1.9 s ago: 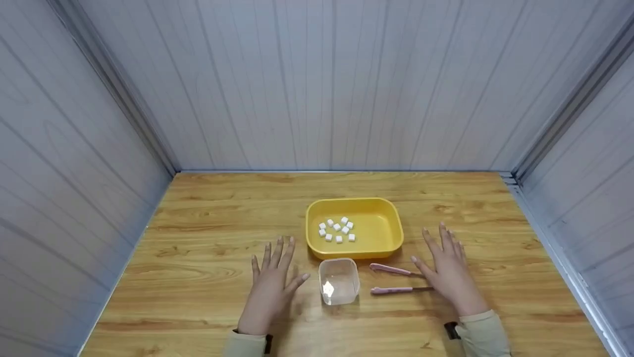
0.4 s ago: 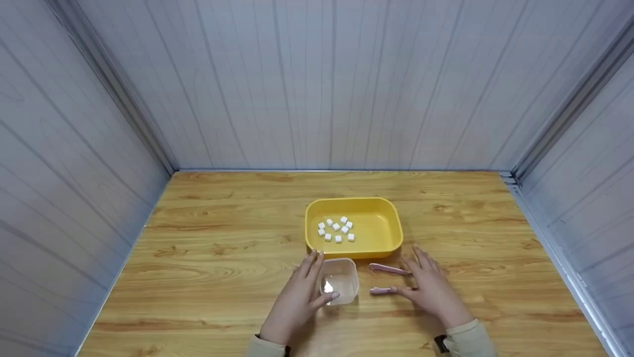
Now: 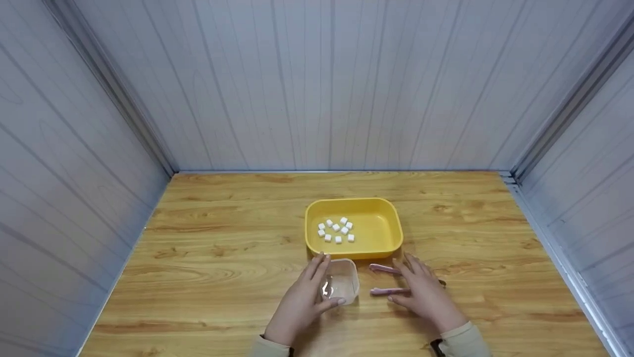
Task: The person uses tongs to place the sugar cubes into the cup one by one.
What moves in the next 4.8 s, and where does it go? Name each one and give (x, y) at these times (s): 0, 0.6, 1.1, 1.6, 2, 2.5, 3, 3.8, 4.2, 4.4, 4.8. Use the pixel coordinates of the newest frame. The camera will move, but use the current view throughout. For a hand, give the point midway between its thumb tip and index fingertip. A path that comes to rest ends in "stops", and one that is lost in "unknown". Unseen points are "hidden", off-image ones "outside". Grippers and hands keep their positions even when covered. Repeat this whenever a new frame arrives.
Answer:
pink-tipped metal tongs: (406, 281) (406, 281) (406, 281) (406, 281) (406, 280) (406, 283) (408, 282) (415, 281) (418, 280) stops
right hand: (388, 277) (381, 279) (382, 277) (384, 275) (385, 275) (385, 279) (386, 275) (396, 276) (398, 275) (403, 272) (407, 272)

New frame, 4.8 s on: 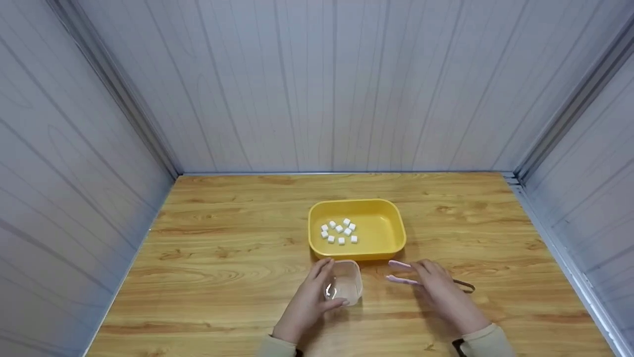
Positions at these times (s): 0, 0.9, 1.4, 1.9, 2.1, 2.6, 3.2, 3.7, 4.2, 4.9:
pink-tipped metal tongs: (425, 278) (426, 267) (420, 249) (413, 238) (410, 235) (402, 236) (397, 233) (392, 234) (390, 233) (385, 232)
right hand: (410, 273) (410, 266) (405, 249) (396, 238) (394, 235) (386, 235) (380, 234) (375, 235) (374, 233) (370, 234)

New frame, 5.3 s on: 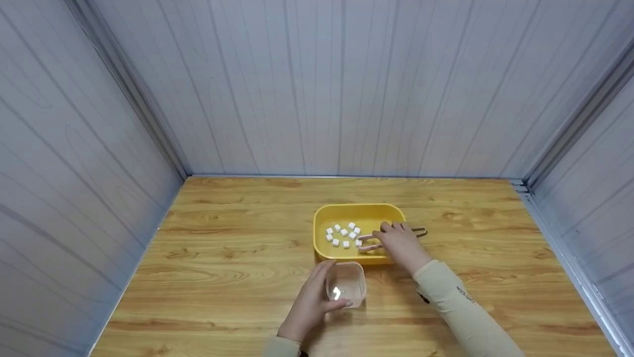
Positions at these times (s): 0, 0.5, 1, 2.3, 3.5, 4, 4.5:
pink-tipped metal tongs: (390, 238) (389, 238) (390, 238) (395, 237) (394, 233) (386, 245) (379, 260)
white sugar cube: (359, 243) (359, 246) (360, 246) (364, 243) (357, 240) (348, 254) (344, 273)
right hand: (374, 240) (373, 243) (374, 242) (382, 236) (378, 236) (371, 247) (363, 265)

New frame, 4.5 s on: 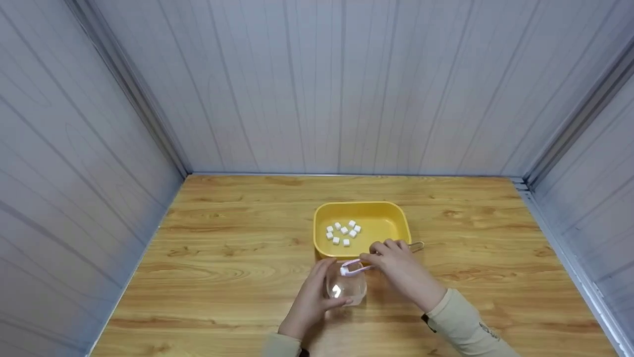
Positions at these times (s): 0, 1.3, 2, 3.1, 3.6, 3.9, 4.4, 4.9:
pink-tipped metal tongs: (379, 258) (374, 266) (374, 267) (380, 255) (382, 242) (386, 238) (388, 233) (388, 229)
right hand: (363, 263) (357, 269) (356, 269) (365, 256) (369, 244) (371, 239) (372, 235) (372, 231)

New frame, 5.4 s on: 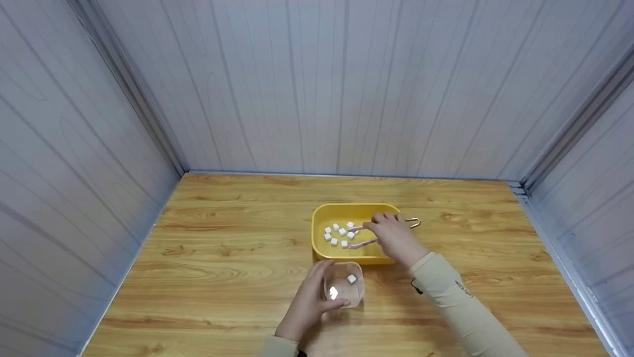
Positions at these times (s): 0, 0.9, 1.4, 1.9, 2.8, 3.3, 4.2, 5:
white sugar cube: (344, 244) (344, 244) (344, 244) (344, 244) (345, 250) (346, 250) (357, 241) (359, 239)

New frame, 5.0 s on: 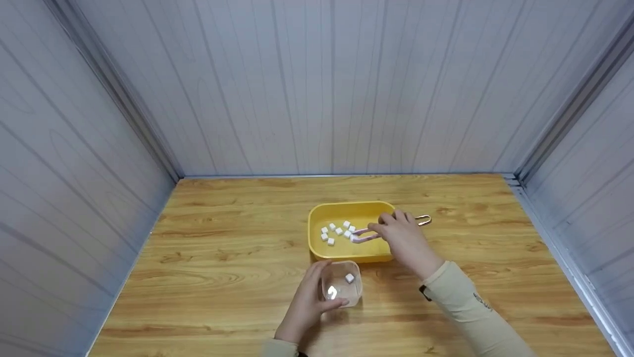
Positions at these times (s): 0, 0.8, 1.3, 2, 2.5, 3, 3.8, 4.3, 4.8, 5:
pink-tipped metal tongs: (389, 228) (385, 248) (382, 258) (377, 267) (377, 269) (377, 270) (378, 268) (379, 259) (379, 247) (380, 243)
white sugar cube: (355, 238) (349, 260) (346, 271) (343, 281) (343, 283) (344, 284) (338, 296) stops
right hand: (372, 231) (371, 250) (367, 263) (359, 271) (359, 273) (360, 274) (361, 271) (363, 263) (367, 247) (367, 244)

